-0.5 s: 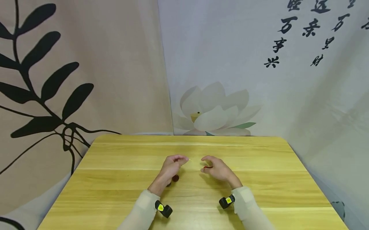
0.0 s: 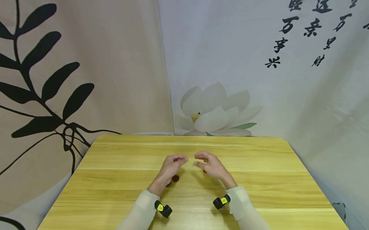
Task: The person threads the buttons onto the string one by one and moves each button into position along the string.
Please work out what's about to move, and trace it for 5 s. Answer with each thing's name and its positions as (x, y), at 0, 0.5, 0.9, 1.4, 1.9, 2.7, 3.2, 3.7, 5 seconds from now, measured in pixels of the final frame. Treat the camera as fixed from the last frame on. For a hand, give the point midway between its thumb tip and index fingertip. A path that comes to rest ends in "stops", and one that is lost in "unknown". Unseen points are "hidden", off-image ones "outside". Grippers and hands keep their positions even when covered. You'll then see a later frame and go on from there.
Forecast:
yellow string: (193, 161) (201, 162) (201, 162) (201, 162) (201, 161) (201, 169) (202, 171) stops
left hand: (184, 158) (183, 158) (183, 158) (183, 159) (180, 158) (164, 164) (162, 170) (163, 173) (162, 175)

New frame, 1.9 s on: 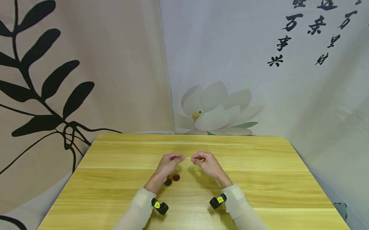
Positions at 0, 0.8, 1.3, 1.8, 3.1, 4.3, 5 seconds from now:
yellow string: (202, 160) (202, 168) (203, 170) stops
left hand: (180, 158) (165, 163) (163, 169) (163, 172) (163, 174) (162, 171) (162, 168)

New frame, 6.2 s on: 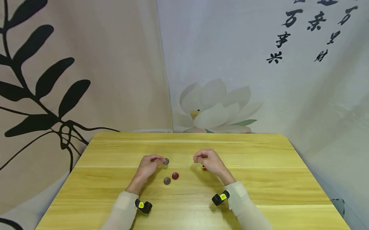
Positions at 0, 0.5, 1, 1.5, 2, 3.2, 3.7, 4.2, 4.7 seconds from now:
gray-brown button: (166, 162) (169, 158) (173, 157) (177, 157) (179, 157) (186, 158) stops
yellow string: (202, 167) (202, 167) (194, 158) (192, 158) stops
left hand: (161, 160) (165, 157) (169, 156) (172, 155) (174, 155) (182, 156) stops

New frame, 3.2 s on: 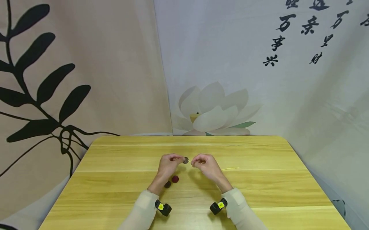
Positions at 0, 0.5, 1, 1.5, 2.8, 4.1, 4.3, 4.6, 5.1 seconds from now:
yellow string: (191, 162) (190, 162) (190, 162) (190, 162) (198, 164) (199, 164) (199, 164) (199, 164) (197, 166)

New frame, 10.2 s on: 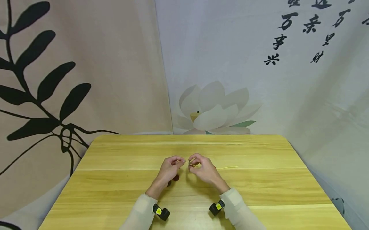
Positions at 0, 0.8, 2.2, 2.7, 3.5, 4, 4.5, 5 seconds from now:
gray-brown button: (190, 163) (192, 165) (196, 166) (197, 165) (200, 166) (201, 166) stops
yellow string: (196, 166) (198, 167) (201, 167) (202, 167) (203, 167) stops
right hand: (185, 164) (189, 166) (192, 167) (193, 166) (196, 167) (197, 167) stops

